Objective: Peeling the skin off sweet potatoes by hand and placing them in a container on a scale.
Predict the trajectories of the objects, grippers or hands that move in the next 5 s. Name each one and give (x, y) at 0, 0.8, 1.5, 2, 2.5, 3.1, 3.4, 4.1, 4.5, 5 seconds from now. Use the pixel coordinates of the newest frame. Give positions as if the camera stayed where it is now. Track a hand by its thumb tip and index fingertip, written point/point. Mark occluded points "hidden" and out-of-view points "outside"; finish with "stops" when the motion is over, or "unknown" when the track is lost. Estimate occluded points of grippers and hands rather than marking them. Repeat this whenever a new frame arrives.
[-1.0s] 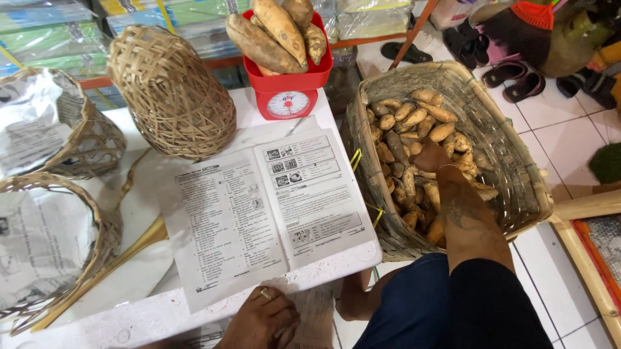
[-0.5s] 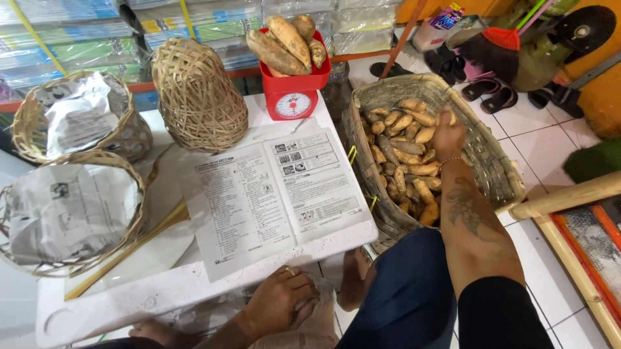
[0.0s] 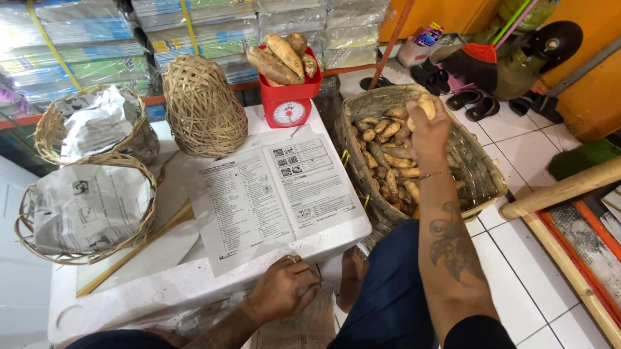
small pale sweet potato: (423, 109) (354, 164) (317, 195) (320, 199) (314, 201) (312, 204) (309, 202) (303, 198) (304, 192) (287, 180)
left hand: (315, 287)/(314, 288) (335, 233)/(337, 204) (310, 199)/(325, 190) (310, 199)/(328, 201) (300, 196)/(322, 203) (291, 188)/(317, 214) (291, 194)/(320, 195) (281, 186)/(315, 204) (314, 204)/(315, 197) (285, 191)/(280, 161)
right hand: (413, 105)/(419, 97) (347, 169)/(340, 150) (324, 175)/(312, 184) (329, 171)/(313, 184) (327, 170)/(310, 187) (332, 170)/(295, 174) (315, 189)/(301, 179) (309, 174)/(291, 177) (309, 177)/(289, 170) (297, 198)/(297, 164)

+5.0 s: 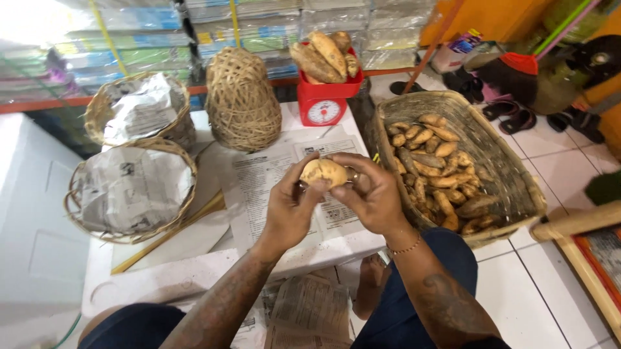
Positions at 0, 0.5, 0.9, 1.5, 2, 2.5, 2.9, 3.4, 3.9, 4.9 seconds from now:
small pale sweet potato: (324, 174) (317, 184) (310, 190) (317, 197) (309, 190) (320, 187) (310, 185) (320, 173) (355, 44) (350, 37)
left hand: (322, 184)/(319, 154) (310, 179)/(319, 171) (293, 172)/(313, 176) (305, 183)/(318, 178) (289, 170)/(309, 169) (320, 187)/(323, 181) (312, 177)/(314, 173) (294, 176)/(306, 155) (314, 225)/(321, 214) (312, 231)/(318, 222)
right hand: (334, 192)/(335, 158) (315, 199)/(320, 165) (310, 205)/(303, 165) (331, 184)/(301, 169) (305, 192)/(306, 178) (322, 183)/(323, 183) (323, 180)/(328, 191) (315, 184)/(314, 151) (345, 58)/(357, 33) (344, 48)/(359, 19)

